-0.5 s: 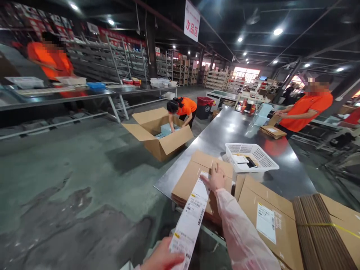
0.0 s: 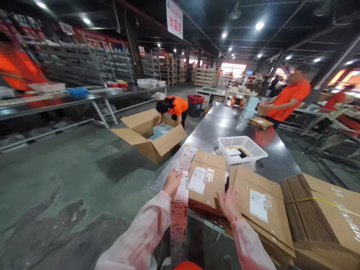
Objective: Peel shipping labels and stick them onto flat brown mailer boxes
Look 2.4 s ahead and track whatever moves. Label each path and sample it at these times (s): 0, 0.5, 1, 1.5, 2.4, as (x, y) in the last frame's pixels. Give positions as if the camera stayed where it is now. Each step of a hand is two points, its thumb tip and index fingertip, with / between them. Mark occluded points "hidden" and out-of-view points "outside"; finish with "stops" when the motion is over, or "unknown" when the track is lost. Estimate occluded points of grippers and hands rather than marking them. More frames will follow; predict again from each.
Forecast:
strip of shipping labels: (192, 210) (202, 200) (194, 227) (191, 206) hidden
flat brown mailer box: (205, 180) (259, 203) (261, 209) stops
flat brown mailer box: hidden (197, 178) (197, 178) (197, 178) (211, 179)
right hand: (215, 191)/(220, 186) (272, 214)/(280, 211) (198, 208)/(196, 202) (200, 172)/(200, 172) (227, 196)/(233, 188)

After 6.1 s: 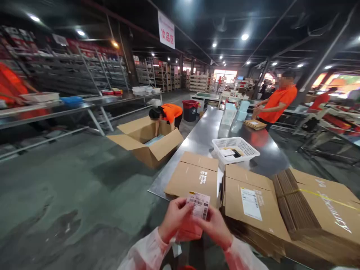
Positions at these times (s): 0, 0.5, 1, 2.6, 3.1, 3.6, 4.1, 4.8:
strip of shipping labels: (194, 215) (186, 213) (175, 212) (194, 213) (191, 211) (176, 206) (179, 179) (194, 209)
flat brown mailer box: hidden hidden hidden (194, 178) (194, 178) (194, 178) (202, 169) (258, 187)
left hand: (195, 204)/(196, 203) (193, 199)/(192, 198) (170, 216)/(176, 215) (196, 201)/(195, 205) (194, 216)/(195, 217) (177, 184)/(178, 189) (181, 174)/(182, 175) (196, 203)/(196, 201)
right hand: (195, 212)/(193, 205) (192, 185)/(193, 186) (182, 192)/(183, 178) (196, 199)/(194, 199) (195, 169)/(195, 168) (196, 199)/(193, 192) (223, 184)/(227, 179) (194, 212)/(193, 208)

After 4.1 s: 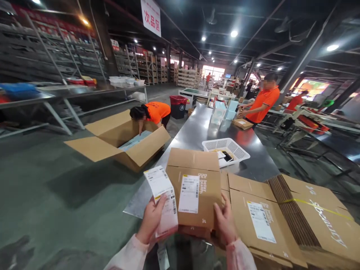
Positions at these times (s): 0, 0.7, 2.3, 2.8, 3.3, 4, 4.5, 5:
strip of shipping labels: (163, 201) (184, 256) hidden (179, 235) (188, 256) (175, 231) (149, 238) (159, 250)
flat brown mailer box: (192, 189) (285, 250) (285, 250) hidden hidden hidden hidden hidden
flat brown mailer box: hidden (183, 201) (190, 196) (260, 220) (262, 223) stops
flat brown mailer box: hidden hidden hidden (185, 197) (185, 197) (185, 197) (185, 197) (200, 187)
left hand: (166, 196)/(167, 194) (186, 249)/(186, 239) unknown
right hand: (218, 204)/(221, 194) (183, 264)/(181, 249) (208, 207)/(207, 210) (283, 227)/(288, 224) (186, 258)/(185, 243) (185, 187)/(185, 186) (181, 235)/(177, 221) (232, 213)/(230, 203)

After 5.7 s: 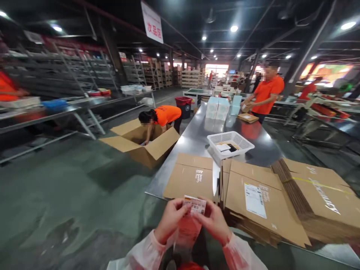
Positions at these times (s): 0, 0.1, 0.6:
strip of shipping labels: (190, 218) (190, 217) (182, 207)
left hand: (193, 203)/(193, 205) (191, 203)/(188, 211) (180, 193)/(180, 202)
right hand: (193, 213)/(192, 204) (191, 201)/(190, 200) (184, 188)/(187, 191)

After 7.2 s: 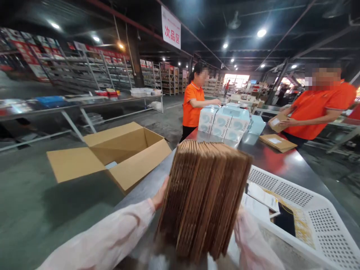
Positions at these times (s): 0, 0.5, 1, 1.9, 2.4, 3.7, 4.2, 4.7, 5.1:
stack of labeled mailer boxes: hidden (200, 186) (199, 182) (182, 190) stops

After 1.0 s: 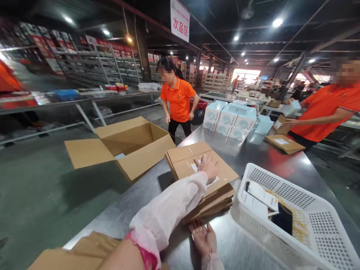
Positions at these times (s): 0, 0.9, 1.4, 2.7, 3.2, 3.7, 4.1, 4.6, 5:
stack of labeled mailer boxes: (201, 178) (185, 185) stops

